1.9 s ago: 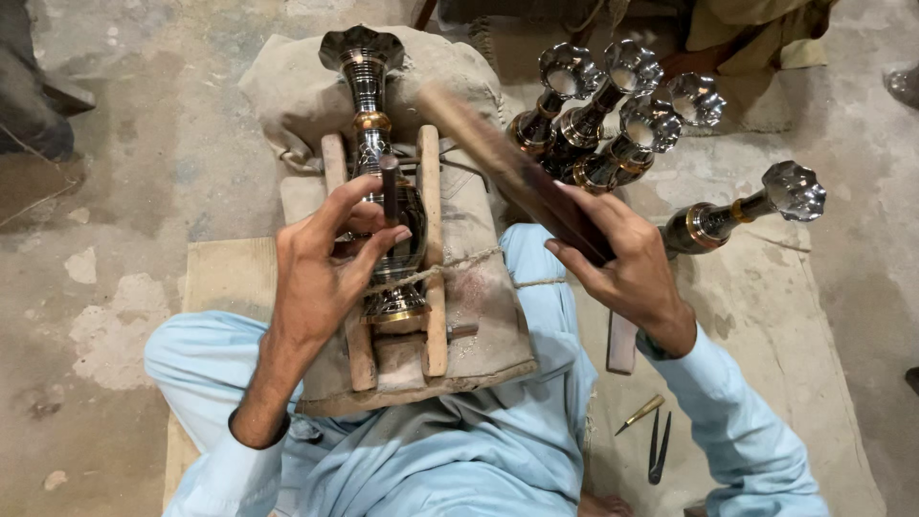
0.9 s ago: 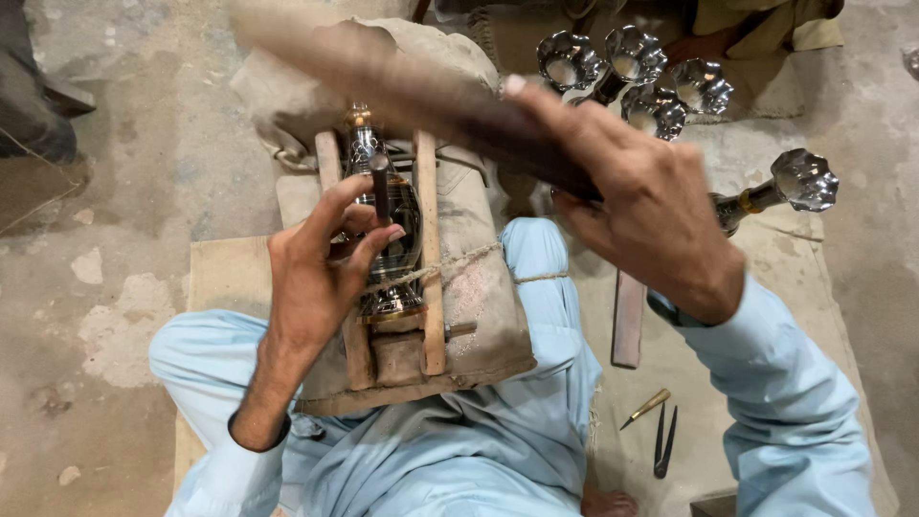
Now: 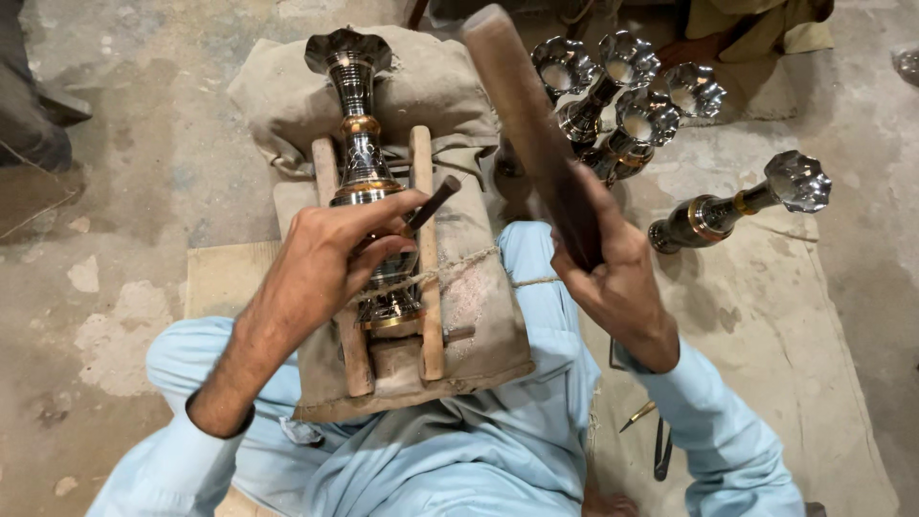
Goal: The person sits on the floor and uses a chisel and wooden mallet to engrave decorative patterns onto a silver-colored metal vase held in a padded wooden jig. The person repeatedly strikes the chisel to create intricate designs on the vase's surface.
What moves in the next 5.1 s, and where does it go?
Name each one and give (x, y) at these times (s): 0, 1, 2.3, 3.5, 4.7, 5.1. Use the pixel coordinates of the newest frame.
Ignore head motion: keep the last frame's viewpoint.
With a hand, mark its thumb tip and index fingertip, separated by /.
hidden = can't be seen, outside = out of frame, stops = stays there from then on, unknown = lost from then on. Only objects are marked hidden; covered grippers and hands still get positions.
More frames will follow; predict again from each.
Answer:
dark steel chisel: (429, 208) (460, 225) (463, 224) (412, 195) (408, 199) (390, 197)
flat wooden mallet stick: (543, 151) (561, 234) (622, 252) (537, 160) (529, 141) (534, 164)
left hand: (406, 244)/(421, 189) (428, 248)/(465, 204) (411, 243)/(457, 204) (404, 237)/(397, 183) (402, 239)/(389, 184) (397, 236)/(380, 178)
right hand: (572, 235)/(567, 165) (551, 315)/(585, 247) (561, 320)/(587, 283) (607, 200)/(579, 119) (597, 195)/(551, 101) (590, 211)/(548, 130)

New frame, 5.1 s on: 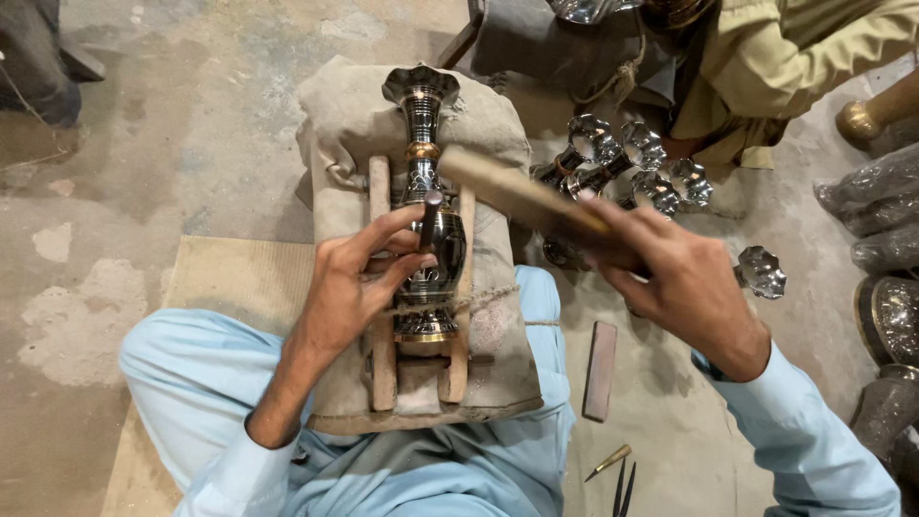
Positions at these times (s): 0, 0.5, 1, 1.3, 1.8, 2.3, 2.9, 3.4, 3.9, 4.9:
dark steel chisel: (429, 224) (454, 243) (435, 235) (424, 230) (386, 241) (375, 252) (389, 242) (395, 240) (411, 243) (463, 250)
flat wooden mallet stick: (563, 220) (603, 180) (590, 184) (579, 183) (552, 151) (559, 146) (616, 157) (546, 161) (553, 174) (594, 244)
left hand: (427, 261)/(426, 205) (434, 271)/(448, 224) (426, 267)/(428, 216) (419, 261)/(413, 216) (409, 263)/(374, 227) (409, 270)/(369, 243) (416, 264)/(379, 226) (417, 265)/(388, 229) (418, 267)/(394, 227) (437, 277)/(458, 233)
right hand: (601, 269)/(586, 195) (631, 250)/(634, 166) (627, 224)/(604, 163) (611, 199)/(567, 135) (560, 152)/(474, 102) (494, 153)/(414, 118) (585, 164)/(525, 135) (563, 166)/(496, 109) (574, 192)/(513, 119) (611, 261)/(584, 197)

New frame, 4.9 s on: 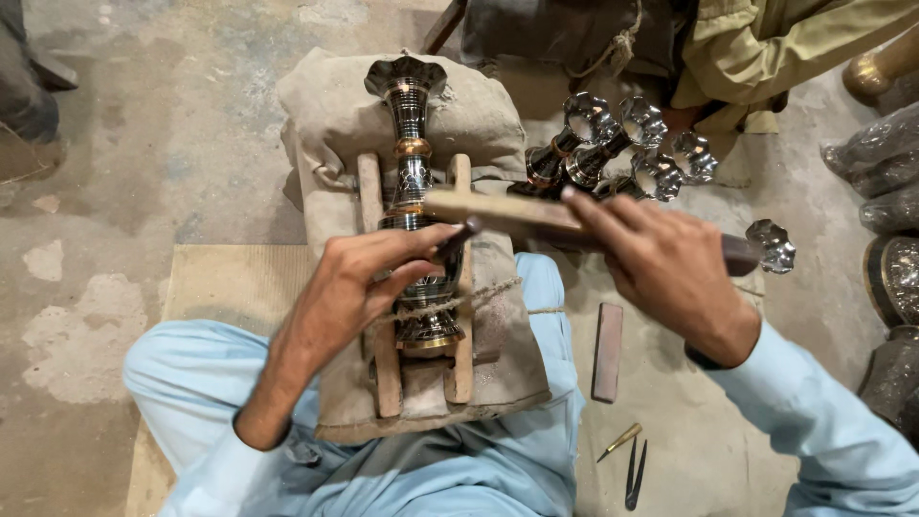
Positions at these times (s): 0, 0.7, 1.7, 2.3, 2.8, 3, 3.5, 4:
dark steel chisel: (454, 243) (479, 263) (490, 250) (484, 251) (457, 224) (441, 216) (401, 220) (402, 226)
flat wooden mallet stick: (589, 230) (599, 251) (585, 276) (631, 242) (609, 193) (595, 134) (527, 110) (578, 164)
left hand: (429, 271)/(447, 225) (435, 284)/(473, 246) (443, 276)/(491, 233) (433, 273)/(477, 237) (435, 260)/(448, 207) (432, 257)/(427, 203) (412, 256)/(389, 212) (416, 261)/(391, 215)
right hand: (607, 246)/(577, 181) (628, 256)/(634, 221) (598, 289)/(579, 244) (625, 265)/(649, 209) (632, 238)/(614, 171) (637, 216)/(615, 138) (602, 169)/(544, 120) (610, 182)/(536, 104)

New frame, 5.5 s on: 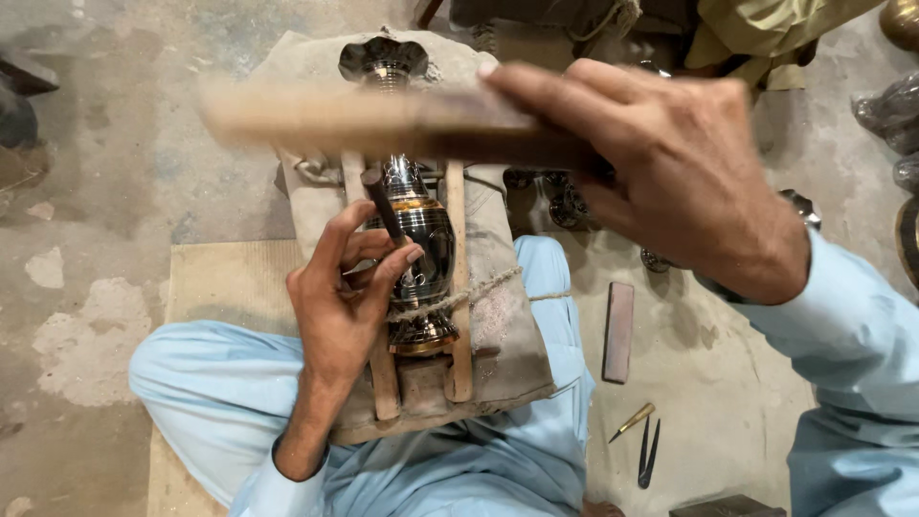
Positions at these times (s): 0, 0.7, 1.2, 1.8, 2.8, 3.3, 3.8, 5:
dark steel chisel: (386, 211) (423, 222) (434, 223) (471, 241) (406, 227) (419, 232) (461, 242) (479, 254)
flat wooden mallet stick: (481, 129) (504, 152) (574, 146) (547, 204) (543, 213) (553, 186) (609, 221) (631, 263)
left hand: (408, 251)/(376, 204) (417, 261)/(411, 207) (411, 265)/(418, 207) (432, 272)/(470, 229) (407, 258)/(394, 210) (412, 258)/(408, 211) (432, 271)/(452, 225) (439, 276)/(473, 240)
right hand: (576, 166)/(506, 65) (576, 189)/(550, 113) (570, 198)/(578, 134) (601, 246)/(598, 191) (606, 245)/(569, 185) (635, 215)/(597, 140) (637, 243)/(625, 188) (651, 267)/(670, 227)

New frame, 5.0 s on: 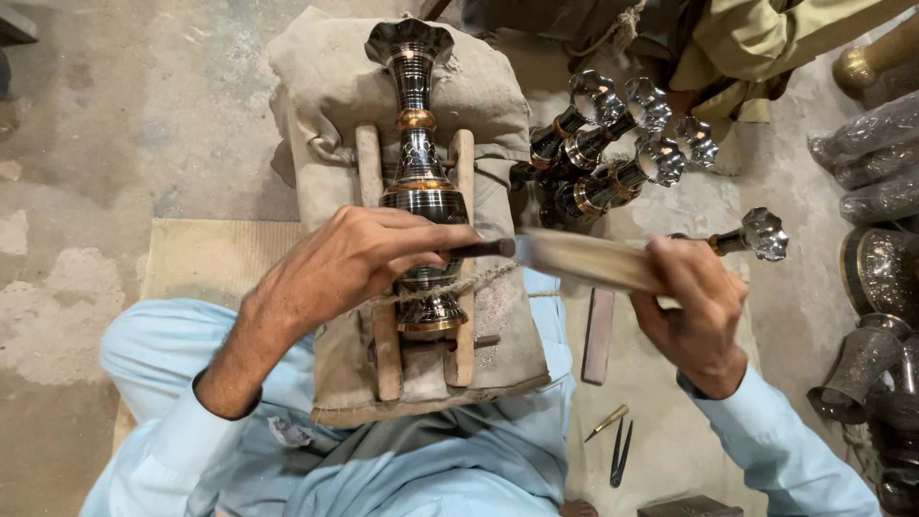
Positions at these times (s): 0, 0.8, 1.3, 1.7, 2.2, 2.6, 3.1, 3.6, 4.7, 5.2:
dark steel chisel: (477, 250) (478, 251) (479, 267) (456, 222) (488, 241) (478, 246) (455, 213) (446, 206) (373, 219) (376, 212)
flat wooden mallet stick: (617, 267) (588, 266) (614, 284) (601, 245) (591, 241) (602, 261) (608, 206) (597, 187) (472, 92) (550, 144)
left hand: (435, 269)/(472, 235) (432, 271)/(480, 230) (432, 270)/(476, 246) (428, 253)/(453, 203) (447, 266)/(486, 225) (442, 257)/(487, 230) (435, 245)/(448, 190) (426, 244)/(436, 187) (404, 245)/(366, 205) (403, 246)/(368, 198)
right hand: (634, 272)/(656, 234) (613, 290)/(602, 238) (626, 278)/(645, 252) (624, 284)/(631, 222) (616, 285)/(626, 229) (629, 270)/(654, 239) (661, 228)/(667, 170) (650, 216)/(626, 137) (564, 127)/(500, 33) (592, 180)/(537, 100)

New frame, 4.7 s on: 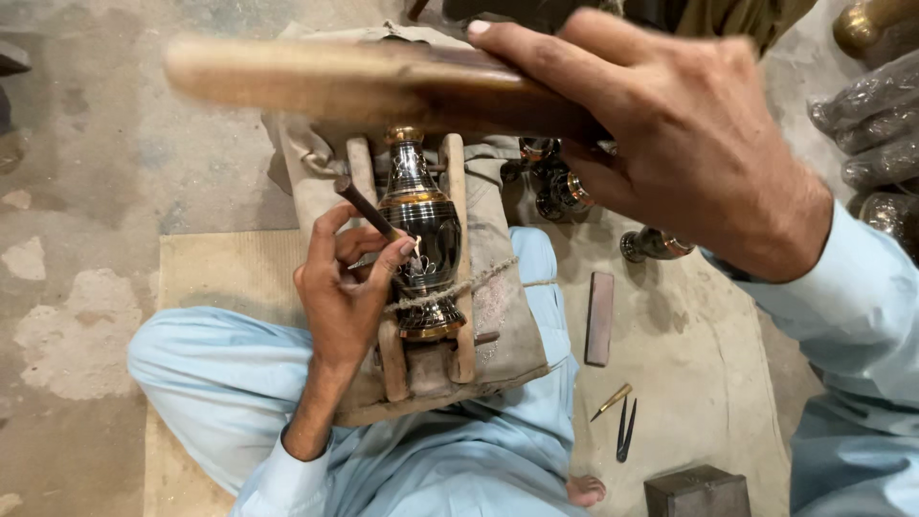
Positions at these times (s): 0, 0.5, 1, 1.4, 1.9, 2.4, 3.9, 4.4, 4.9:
dark steel chisel: (372, 214) (375, 207) (376, 212) (387, 204) (436, 214) (467, 230) (456, 234) (432, 222) (425, 217)
flat wooden mallet stick: (459, 92) (544, 133) (451, 97) (443, 109) (526, 145) (598, 192) (548, 243) (631, 125) (530, 119)
left hand: (404, 238)/(363, 201) (403, 238)/(366, 193) (403, 240)/(366, 202) (407, 242)/(377, 197) (426, 250)/(429, 198) (437, 258)/(465, 211) (430, 262)/(457, 222) (421, 255)/(427, 201) (415, 251)/(418, 198)
right hand: (556, 121)/(484, 32) (588, 167)/(528, 89) (532, 139)/(473, 67) (535, 160)/(483, 59) (564, 207)/(569, 126) (591, 253)/(605, 208) (592, 268)/(600, 232) (624, 210)/(653, 122) (586, 210)/(568, 132)

